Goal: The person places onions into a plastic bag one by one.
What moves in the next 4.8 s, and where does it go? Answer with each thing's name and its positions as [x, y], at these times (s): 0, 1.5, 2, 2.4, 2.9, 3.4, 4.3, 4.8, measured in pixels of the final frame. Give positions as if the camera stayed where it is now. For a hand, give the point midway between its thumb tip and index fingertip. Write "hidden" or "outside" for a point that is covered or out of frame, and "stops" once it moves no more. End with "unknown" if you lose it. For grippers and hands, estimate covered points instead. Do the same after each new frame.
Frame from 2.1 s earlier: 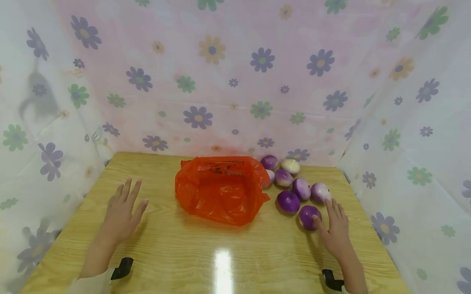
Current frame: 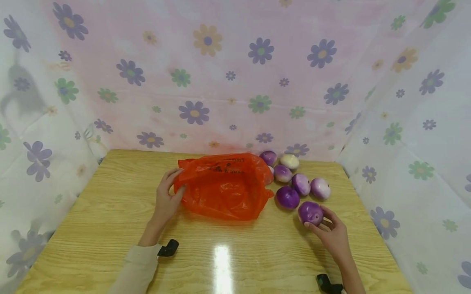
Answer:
red plastic bag: [223, 186] [228, 184] [227, 184] [226, 184] [230, 184] stops
purple onion: [311, 213] [280, 215] [252, 206] [235, 197] [223, 190] [216, 188] [211, 188] [205, 192]
right hand: [318, 215] [288, 218] [261, 208] [244, 197] [230, 189] [222, 186] [218, 185] [221, 181]

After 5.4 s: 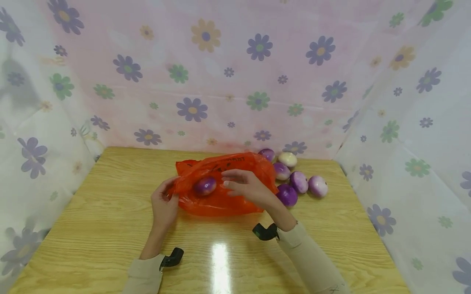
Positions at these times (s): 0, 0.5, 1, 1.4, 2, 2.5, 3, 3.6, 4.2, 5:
dark purple onion: [287, 195] [287, 195] [287, 195] [287, 195] [286, 195] [285, 195] [286, 195] [291, 190] [282, 175] [237, 157]
right hand: [228, 179] [277, 169] [298, 185] [297, 195] [296, 196] [294, 195] [294, 195] [300, 192] [292, 177] [245, 159]

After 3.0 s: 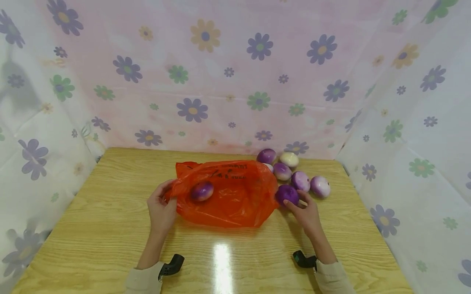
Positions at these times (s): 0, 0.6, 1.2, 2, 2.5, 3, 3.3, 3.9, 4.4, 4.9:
dark purple onion: [287, 196] [292, 191] [282, 176] [236, 158] [218, 180] [214, 182] [216, 179] stops
right hand: [296, 196] [301, 192] [293, 178] [246, 160] [226, 177] [222, 179] [224, 177] stops

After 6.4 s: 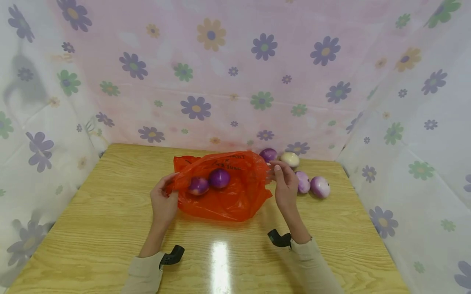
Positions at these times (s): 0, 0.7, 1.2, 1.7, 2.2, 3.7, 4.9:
pale purple-white onion: [320, 187] [320, 187] [320, 187] [320, 187] [320, 186] [309, 173] [232, 175]
right hand: [278, 165] [306, 183] [330, 187] [332, 186] [328, 183] [317, 172] [239, 177]

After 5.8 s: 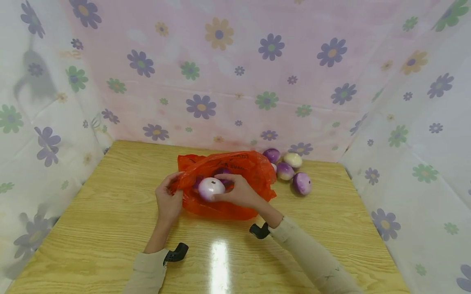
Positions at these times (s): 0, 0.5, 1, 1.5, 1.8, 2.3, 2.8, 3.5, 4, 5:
right hand: [216, 189] [209, 193] [210, 189] [210, 185] [210, 185] [215, 183] [224, 179] [270, 172] [292, 176] [311, 181]

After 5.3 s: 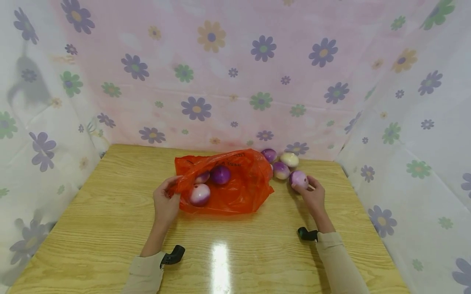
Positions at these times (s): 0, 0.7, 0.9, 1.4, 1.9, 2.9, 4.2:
light purple onion: [299, 181] [297, 185] [297, 184] [298, 180] [294, 177] [246, 185] [220, 175]
right hand: [305, 181] [303, 184] [304, 184] [305, 180] [300, 178] [250, 188] [223, 174]

